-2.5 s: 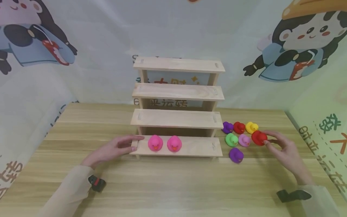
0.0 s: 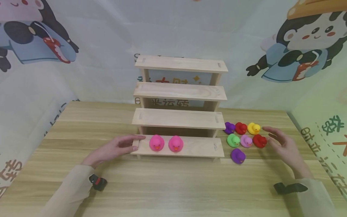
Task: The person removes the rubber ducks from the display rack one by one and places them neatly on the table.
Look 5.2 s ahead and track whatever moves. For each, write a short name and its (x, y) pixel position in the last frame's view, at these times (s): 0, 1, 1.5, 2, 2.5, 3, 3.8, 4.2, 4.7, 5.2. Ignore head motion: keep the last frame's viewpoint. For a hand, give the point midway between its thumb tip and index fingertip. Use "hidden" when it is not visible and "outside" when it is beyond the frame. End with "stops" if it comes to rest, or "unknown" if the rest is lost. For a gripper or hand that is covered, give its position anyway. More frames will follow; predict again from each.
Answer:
hot pink rubber duck: (176, 144) (176, 144) (176, 144) (176, 144) (176, 144) (176, 144) (176, 144) (180, 144) (186, 144) (197, 144)
right hand: (254, 132) (234, 132) (222, 132) (205, 136) (190, 137) (176, 139) (171, 142) (175, 142) (182, 143) (191, 142)

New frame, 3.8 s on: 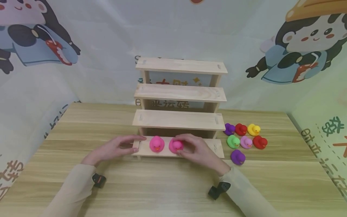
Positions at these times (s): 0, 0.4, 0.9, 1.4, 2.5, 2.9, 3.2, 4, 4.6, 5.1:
hot pink rubber duck: (176, 145) (181, 145) (187, 145) (197, 145) (218, 144) (225, 143) (231, 143) (244, 144) (250, 146) (253, 151)
right hand: (171, 143) (175, 143) (182, 144) (192, 143) (211, 142) (218, 141) (224, 141) (235, 143) (242, 145) (245, 149)

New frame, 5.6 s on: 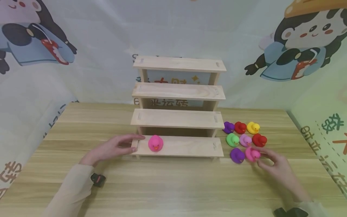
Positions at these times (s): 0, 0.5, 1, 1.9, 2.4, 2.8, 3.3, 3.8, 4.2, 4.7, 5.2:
right hand: (244, 152) (243, 152) (243, 151) (228, 140) (218, 138) (212, 136) (209, 138) (199, 139) (188, 140) (170, 142) (154, 142)

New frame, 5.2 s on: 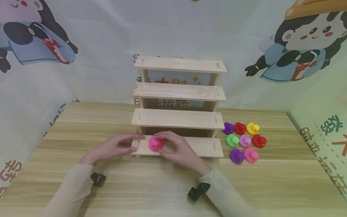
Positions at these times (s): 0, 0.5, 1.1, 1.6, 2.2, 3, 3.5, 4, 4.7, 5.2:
hot pink rubber duck: (156, 143) (157, 143) (157, 143) (161, 144) (168, 143) (181, 141) (192, 142) (205, 144) (224, 144) (245, 143)
right hand: (154, 142) (150, 142) (151, 142) (154, 142) (161, 140) (174, 138) (184, 139) (197, 140) (216, 141) (235, 140)

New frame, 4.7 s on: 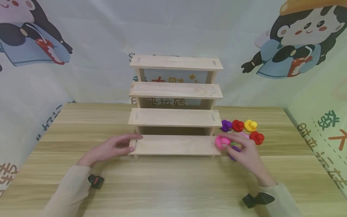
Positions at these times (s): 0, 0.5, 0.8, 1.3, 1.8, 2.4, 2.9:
hot pink rubber duck: (222, 142) (243, 141) (254, 136) (263, 136) (267, 140) (265, 147) (264, 152)
right hand: (213, 139) (232, 138) (243, 134) (252, 133) (255, 137) (254, 144) (253, 148)

